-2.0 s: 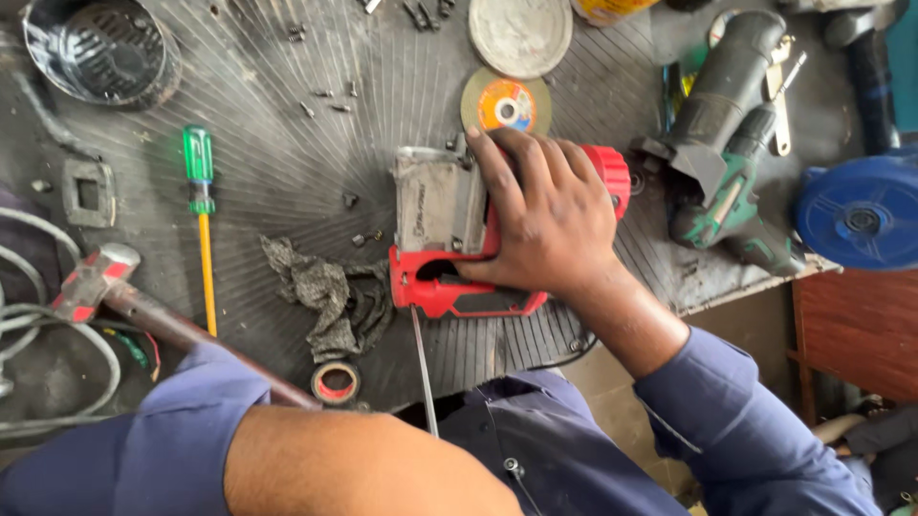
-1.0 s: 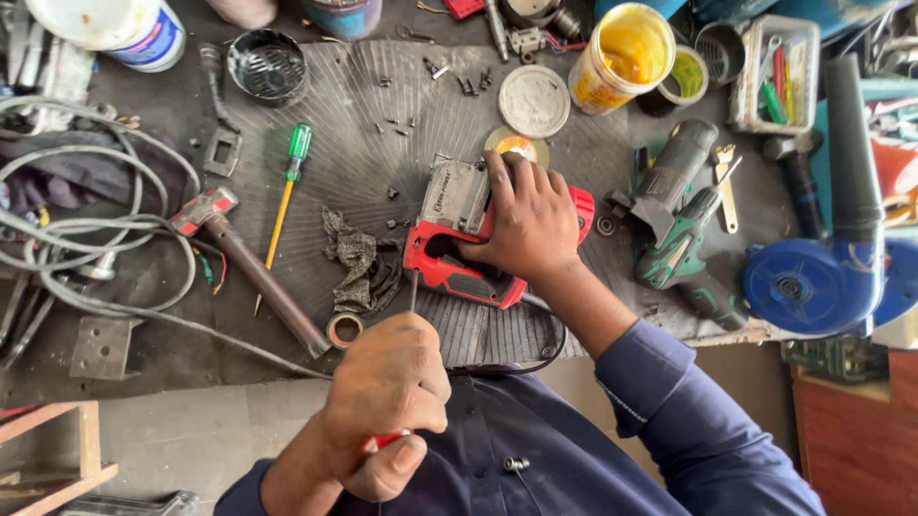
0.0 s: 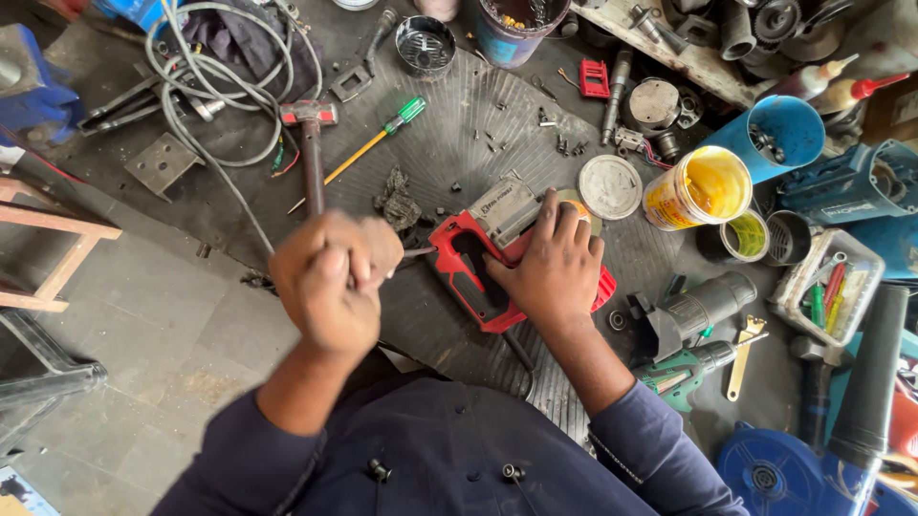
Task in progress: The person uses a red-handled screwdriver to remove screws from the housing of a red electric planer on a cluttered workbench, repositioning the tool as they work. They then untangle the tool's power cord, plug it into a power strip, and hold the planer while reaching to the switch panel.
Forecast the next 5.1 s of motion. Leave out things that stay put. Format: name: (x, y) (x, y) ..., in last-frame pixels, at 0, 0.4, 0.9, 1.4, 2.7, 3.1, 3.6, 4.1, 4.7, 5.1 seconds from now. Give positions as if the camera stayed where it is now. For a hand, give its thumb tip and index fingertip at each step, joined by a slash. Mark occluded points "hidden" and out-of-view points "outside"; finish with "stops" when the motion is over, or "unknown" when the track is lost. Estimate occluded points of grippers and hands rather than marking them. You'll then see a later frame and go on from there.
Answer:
red electric planer: (512, 261) (514, 256) (511, 261) (515, 259) (519, 255) (522, 256) (521, 255) (517, 267) (502, 279) (510, 260)
red-handled screwdriver: (387, 258) (375, 243) (399, 266) hidden (360, 243) (386, 230) (427, 184) (462, 201) (502, 220) (475, 190)
left hand: (339, 253)/(365, 277) (370, 215)/(386, 251) (359, 282)/(378, 302) (439, 201)/(423, 224) (374, 255)/(296, 236) (393, 244)/(330, 219) (446, 202)/(411, 128) (501, 233)/(533, 209) (464, 269)/(444, 249) (528, 346)/(512, 290)
right hand: (490, 265)/(558, 190) (491, 264)/(560, 188) (490, 268)/(552, 189) (488, 262)/(553, 185) (455, 229)/(462, 207) (456, 229)/(460, 208) (456, 231)/(460, 208) (493, 253)/(483, 207) (448, 232)/(466, 200) (537, 209)/(449, 205)

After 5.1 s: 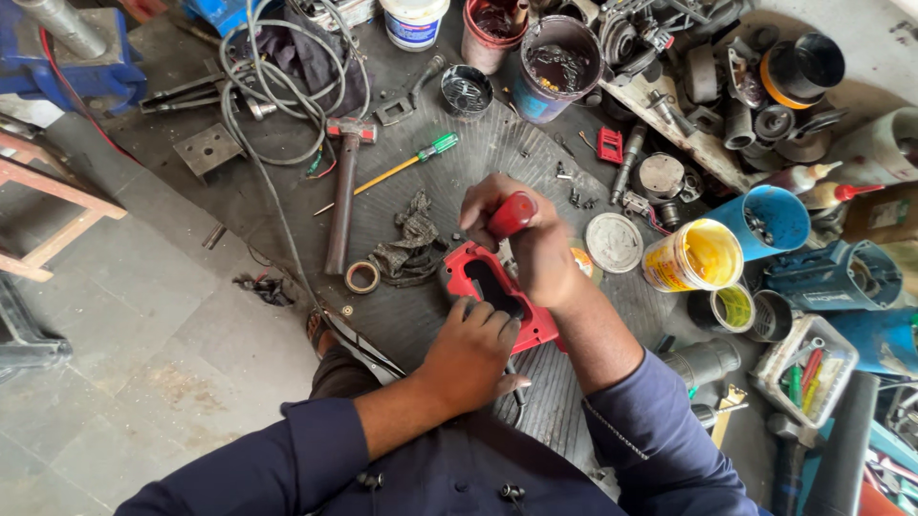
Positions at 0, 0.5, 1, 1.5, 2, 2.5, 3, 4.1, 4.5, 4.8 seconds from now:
red electric planer: (514, 298) (504, 320) (484, 331) (482, 328) (471, 336) (472, 333) (472, 333) stops
red-handled screwdriver: (509, 218) (456, 206) (508, 204) (498, 146) (505, 155) (511, 164) (518, 172) (507, 155) (510, 158) (513, 161)
left hand: (519, 385)/(511, 326) (450, 345)/(472, 316) (425, 343)/(455, 322) (511, 231)/(510, 216) (494, 242)/(489, 241) (500, 248)/(504, 234) (500, 250)/(503, 236) (499, 245)/(499, 242) (503, 241)/(503, 238) (502, 241)/(508, 233)
right hand: (567, 240)/(479, 229) (443, 219)/(445, 208) (527, 153)/(521, 147) (461, 124)/(487, 84) (501, 83)/(486, 118) (528, 127)/(515, 146) (547, 152)/(507, 171) (508, 96)/(487, 141) (533, 102)/(507, 137) (533, 68)/(504, 119)

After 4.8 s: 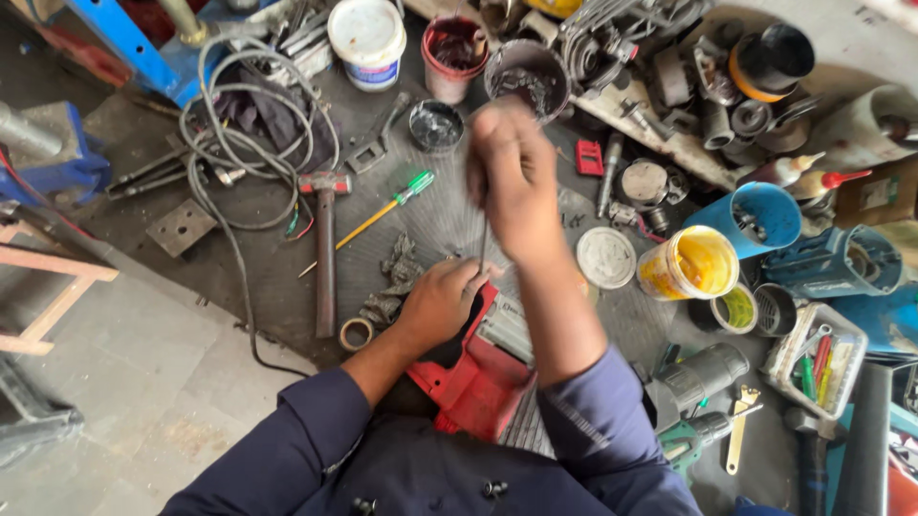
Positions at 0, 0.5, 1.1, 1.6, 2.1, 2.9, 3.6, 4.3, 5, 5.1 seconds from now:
red-handled screwdriver: (485, 215) (474, 218) (462, 222) (477, 254) (474, 239) (461, 237) (475, 238) (488, 239) hidden hidden
right hand: (490, 125)/(470, 170) (492, 156)/(479, 191) (460, 143)/(456, 185) (462, 220)/(479, 248) (474, 202)/(481, 245) (455, 178)/(447, 214) (482, 133)/(463, 167) (492, 175)/(505, 216) (452, 168)/(440, 194) (410, 196)/(415, 213)

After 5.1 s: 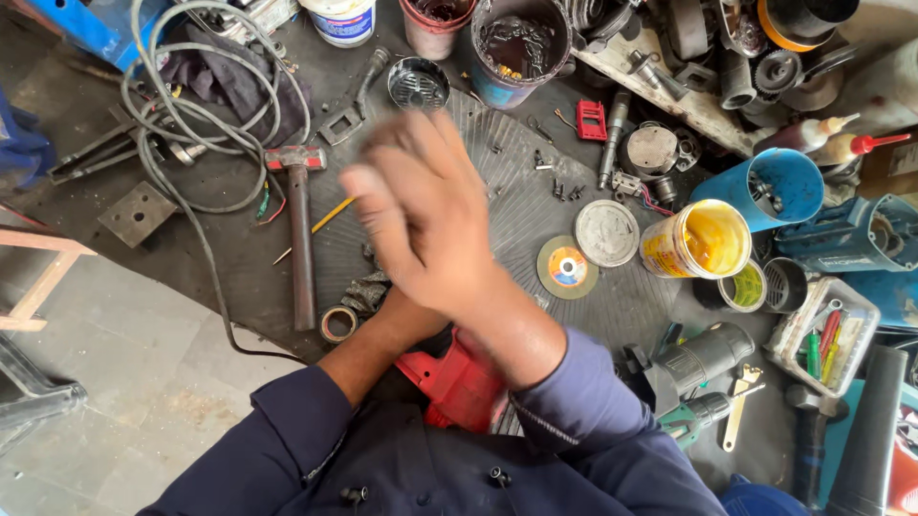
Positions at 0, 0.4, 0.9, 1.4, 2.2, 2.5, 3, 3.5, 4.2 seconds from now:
red electric planer: (459, 368) (457, 368) (457, 373) (455, 372) (461, 359) (461, 361) (475, 368) stops
red-handled screwdriver: hidden hidden hidden hidden hidden (440, 178) (470, 243) (462, 239) (470, 195)
left hand: (472, 265)/(477, 240) (469, 273)/(480, 246) (469, 281)/(475, 267) (471, 271)/(475, 255) (478, 262)/(485, 247) (452, 241)/(441, 181) (516, 239)/(513, 265) (510, 219)/(507, 251) (523, 177)/(528, 186)
right hand: (369, 190)/(384, 203) (432, 158)/(424, 179) (468, 133)/(445, 163) (413, 158)/(402, 169) (433, 108)/(418, 134) (434, 173)/(442, 138) (478, 284)/(482, 271) (477, 296)/(481, 281) (468, 290)/(478, 277)

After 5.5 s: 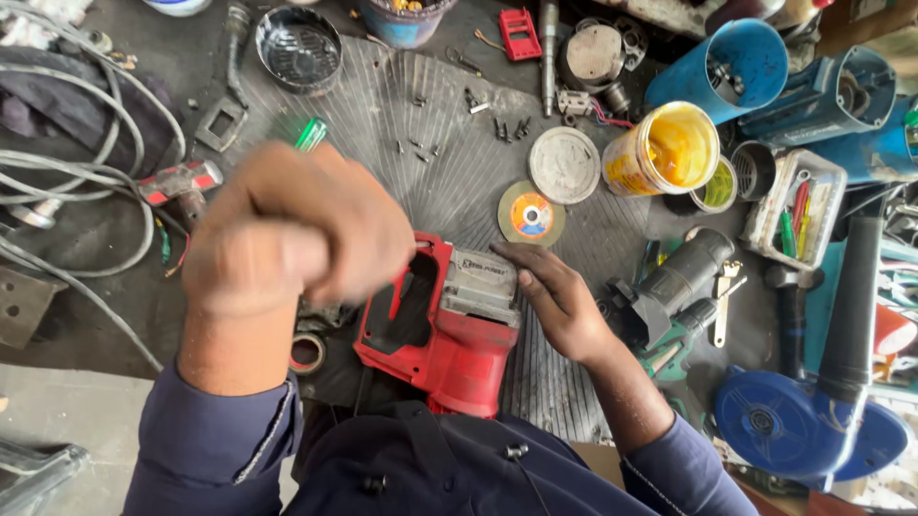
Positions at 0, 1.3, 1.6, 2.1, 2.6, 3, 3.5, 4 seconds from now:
red electric planer: (448, 322) (444, 347) (429, 331) (443, 343) (435, 343) (431, 330) (427, 304) (445, 328)
red-handled screwdriver: (380, 255) (408, 241) (329, 203) (388, 303) (388, 237) (321, 117) (336, 204) (336, 204)
grey power cord: (72, 165) (72, 165) (72, 165) (72, 165) (72, 165) (72, 165) (72, 165) (0, 120)
left hand: (328, 216)/(368, 252) (395, 264)/(431, 270) (259, 164)/(358, 191) (353, 264)/(404, 277) (400, 253)/(409, 231) (336, 160)/(330, 145) (135, 196)/(106, 151) outside
right hand: (521, 275)/(501, 246) (442, 295)/(450, 238) (428, 296)/(449, 239) (425, 311)/(444, 255) (424, 312)/(454, 274) (410, 285)/(430, 229) (416, 376)/(395, 337) (436, 412)/(420, 391)

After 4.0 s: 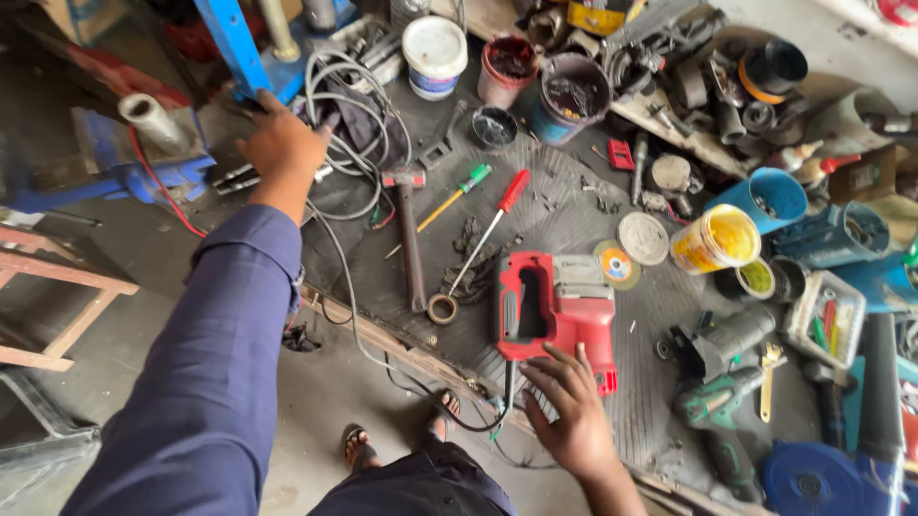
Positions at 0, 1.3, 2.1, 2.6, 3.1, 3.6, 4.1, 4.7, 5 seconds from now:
grey power cord: (344, 129) (435, 450) outside outside outside outside outside outside outside
left hand: (349, 108)/(242, 56) (329, 502)/(341, 507) outside outside outside outside outside outside outside
right hand: (527, 397)/(524, 368) (506, 383)/(465, 379) outside/(587, 513) outside outside outside outside outside outside/(794, 512)

